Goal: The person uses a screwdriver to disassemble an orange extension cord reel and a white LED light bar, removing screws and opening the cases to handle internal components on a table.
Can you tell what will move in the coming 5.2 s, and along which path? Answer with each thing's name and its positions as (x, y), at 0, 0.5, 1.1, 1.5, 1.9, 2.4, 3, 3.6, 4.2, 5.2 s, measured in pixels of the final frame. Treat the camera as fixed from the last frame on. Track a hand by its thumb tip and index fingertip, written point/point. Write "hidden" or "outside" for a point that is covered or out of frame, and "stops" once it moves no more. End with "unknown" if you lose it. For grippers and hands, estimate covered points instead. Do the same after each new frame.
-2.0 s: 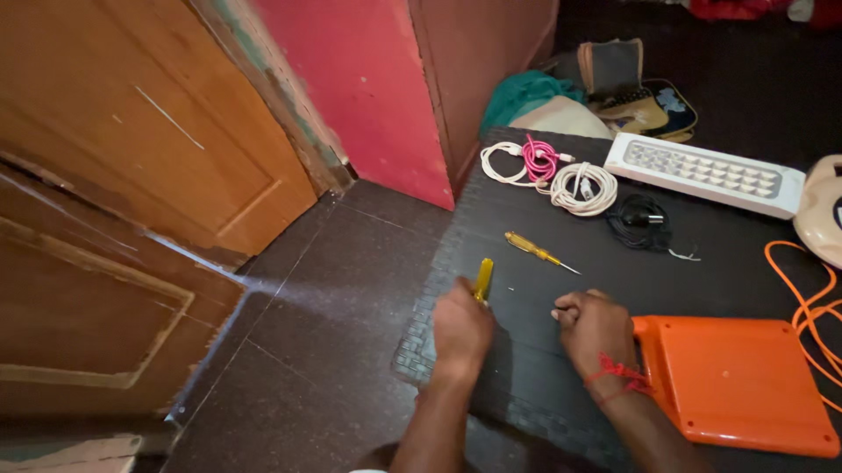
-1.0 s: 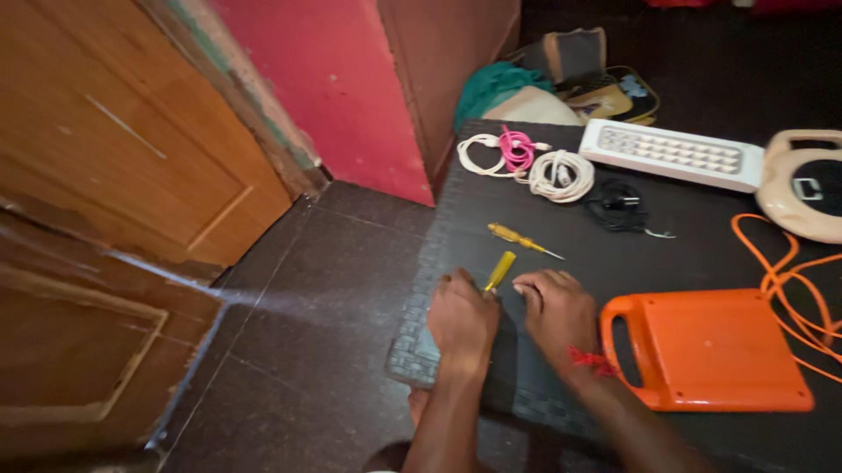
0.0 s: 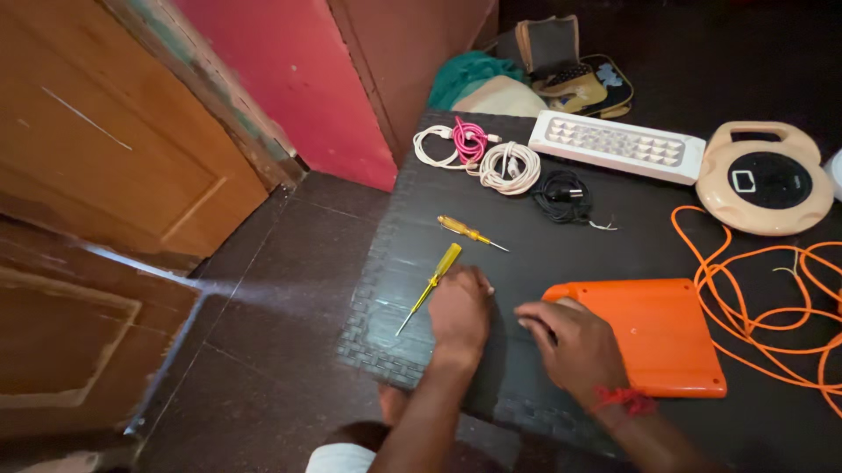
orange plastic extension reel case: (638, 336) (638, 336) (634, 335) (636, 334) (646, 331) (652, 336) (625, 330) (625, 330) (625, 330) (591, 343)
long yellow screwdriver: (432, 285) (432, 285) (432, 285) (432, 285) (432, 285) (432, 285) (436, 279) (503, 288) (476, 277) (493, 293)
left hand: (482, 286)/(483, 287) (481, 280)/(482, 284) (531, 310)/(528, 298) (501, 297)/(507, 291) (539, 313)/(533, 305) (496, 293)/(494, 295) (441, 282)/(432, 271) (499, 275)/(509, 278) (476, 275)/(479, 286) (525, 293)/(496, 306)
right hand: (525, 323)/(524, 312) (539, 290)/(537, 282) (578, 273)/(572, 264) (591, 281)/(586, 276) (607, 284)/(597, 275) (589, 288)/(581, 280) (584, 267)/(569, 256) (554, 269)/(540, 260) (644, 279)/(654, 260) (664, 313)/(641, 290)

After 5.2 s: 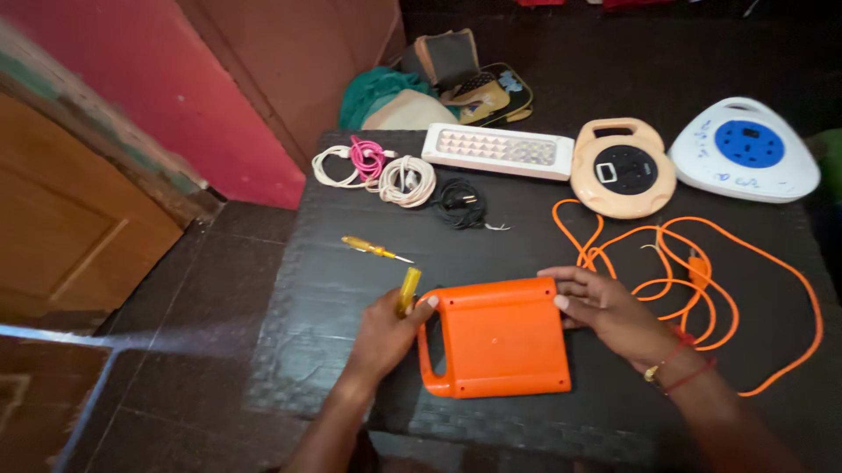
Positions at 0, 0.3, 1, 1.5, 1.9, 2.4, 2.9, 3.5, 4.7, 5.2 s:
orange plastic extension reel case: (497, 338) (497, 337) (493, 357) (491, 363) (488, 389) (497, 376) (505, 360) (507, 350) (508, 368) (514, 375)
long yellow screwdriver: (404, 302) (403, 300) (410, 297) (432, 298) (450, 312) (516, 277) (501, 321) (498, 325) (577, 269) (599, 263)
left hand: (434, 299)/(412, 314) (432, 299)/(407, 317) (448, 306)/(428, 313) (473, 322)/(438, 320) (478, 334)/(461, 320) (455, 355)/(431, 365) (458, 377)/(469, 337) (463, 364)/(473, 320) (514, 320)/(483, 284) (525, 333)/(499, 320)
right hand: (558, 300)/(540, 280) (557, 300)/(539, 278) (534, 310)/(520, 290) (499, 293)/(487, 280) (448, 322)/(449, 297) (547, 253)/(538, 240) (510, 316)/(513, 273) (506, 327)/(510, 282) (606, 245)/(608, 224) (613, 241)/(660, 205)

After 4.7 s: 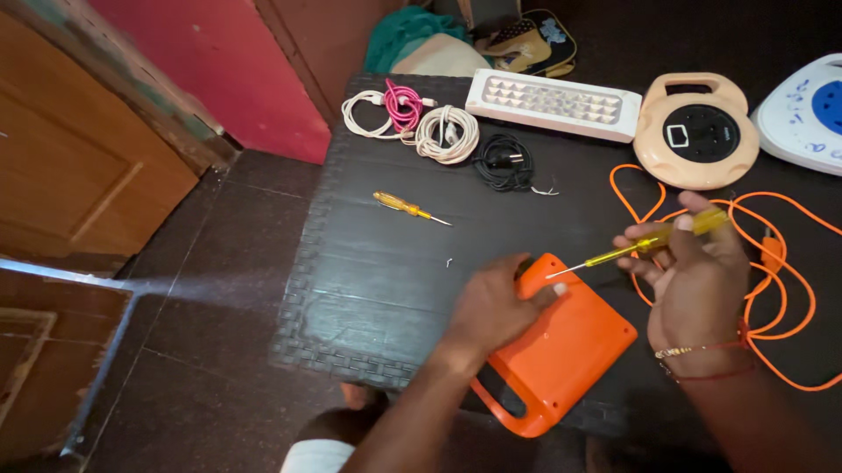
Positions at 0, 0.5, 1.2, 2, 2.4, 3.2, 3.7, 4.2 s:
orange plastic extension reel case: (550, 346) (560, 354) (533, 359) (532, 366) (528, 367) (536, 366) (538, 365) (539, 374)
long yellow screwdriver: (641, 244) (694, 239) (617, 247) (582, 257) (539, 279) (546, 266) (550, 272) (537, 285)
left hand: (560, 295)/(525, 255) (576, 311)/(546, 295) (548, 307)/(541, 288) (544, 303)/(535, 293) (532, 299)/(535, 293) (548, 302)/(539, 290) (545, 303)/(538, 290) (548, 308)/(542, 296)
right hand: (680, 219)/(681, 195) (715, 213)/(781, 172) (623, 233)/(654, 185) (574, 250)/(586, 211) (517, 281)/(532, 248) (565, 267)/(533, 241) (552, 260)/(550, 221) (564, 276)/(518, 255)

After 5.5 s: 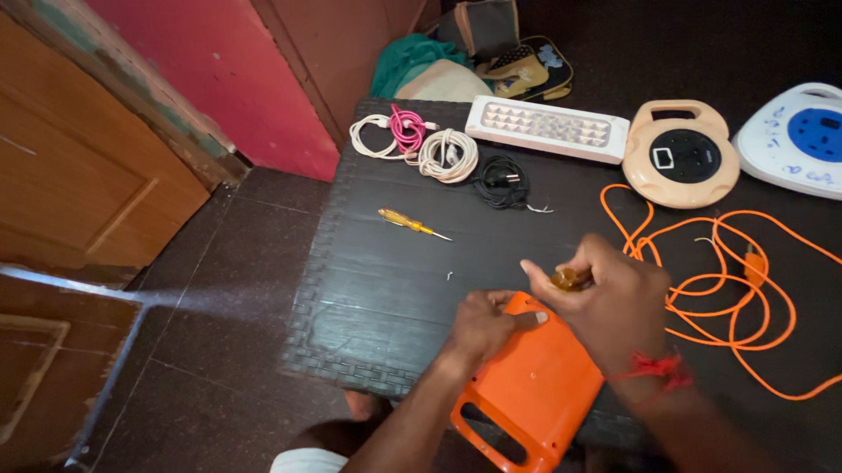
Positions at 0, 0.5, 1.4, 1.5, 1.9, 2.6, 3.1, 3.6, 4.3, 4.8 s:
orange plastic extension reel case: (530, 381) (538, 379) (538, 382) (542, 385) (552, 382) (557, 370) (584, 354) (592, 352) (593, 355) (583, 348)
long yellow screwdriver: (563, 282) (548, 283) (543, 275) (545, 275) (549, 280) (601, 306) (606, 270) (645, 264) (610, 273) (551, 269)
left hand: (542, 318)/(531, 305) (548, 316)/(535, 305) (540, 311)/(525, 299) (537, 309)/(522, 301) (535, 306)/(522, 300) (544, 324)/(523, 288) (557, 309)/(540, 288) (563, 310)/(550, 290) (565, 312)/(551, 288) (550, 308)/(539, 292)
right hand: (526, 269)/(579, 278) (543, 274)/(535, 266) (532, 271)/(531, 272) (531, 269)/(532, 270) (526, 280)/(537, 268) (568, 339)/(599, 314) (580, 282)/(583, 271) (682, 244)/(662, 239) (632, 267)/(614, 251) (541, 271)/(544, 221)

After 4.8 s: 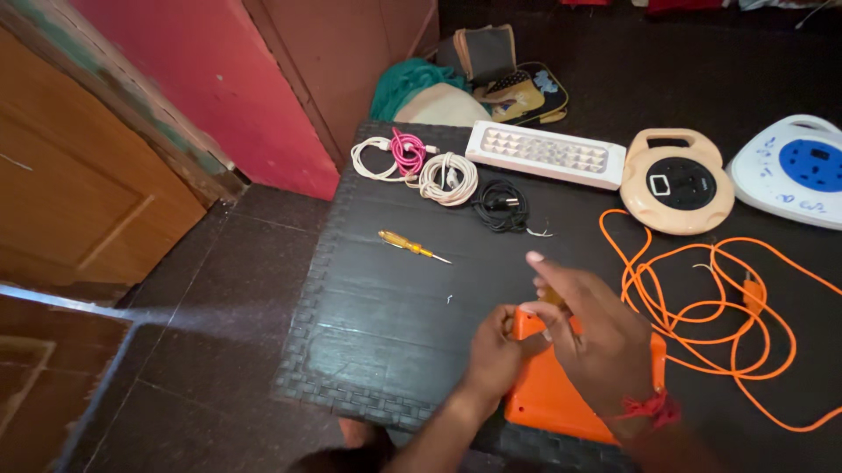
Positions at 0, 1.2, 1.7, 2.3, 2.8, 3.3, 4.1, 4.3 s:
right hand: (540, 302)/(543, 252) (568, 296)/(530, 265) (527, 291)/(550, 269) (548, 293)/(537, 263) (541, 295)/(534, 247) (539, 288)/(552, 267) (547, 286)/(546, 262) (539, 290)/(562, 273)

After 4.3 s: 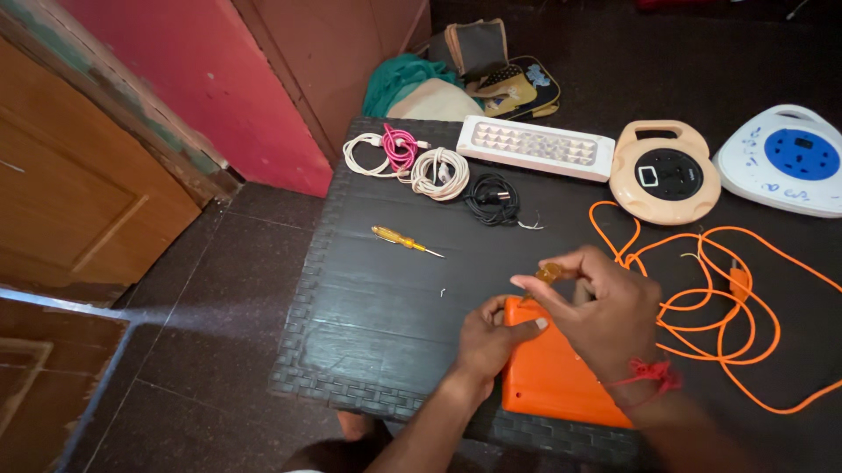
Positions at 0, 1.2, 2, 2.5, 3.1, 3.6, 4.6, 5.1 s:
orange plastic extension reel case: (575, 364) (573, 360) (571, 359) (552, 386) (552, 382) (535, 360) (535, 360) (560, 376)
long yellow screwdriver: (542, 279) (541, 274) (634, 309) (585, 353) (598, 239) (536, 276) stops
short amber tester screwdriver: (405, 242) (405, 242) (405, 242) (405, 242) (405, 242) (405, 242) (552, 297) (617, 276)
left hand: (540, 323)/(529, 305) (537, 322)/(529, 304) (535, 332)/(496, 312) (546, 344)/(517, 327) (539, 347)/(505, 340) (462, 287)/(463, 285) (509, 294)/(507, 292) (558, 337)/(523, 316)
right hand: (529, 282)/(552, 265) (520, 272)/(539, 246) (656, 247)/(634, 251) (573, 280)/(548, 303) (649, 242)/(641, 236) (555, 282)/(558, 275) (532, 294)/(529, 275) (613, 272)/(605, 253)

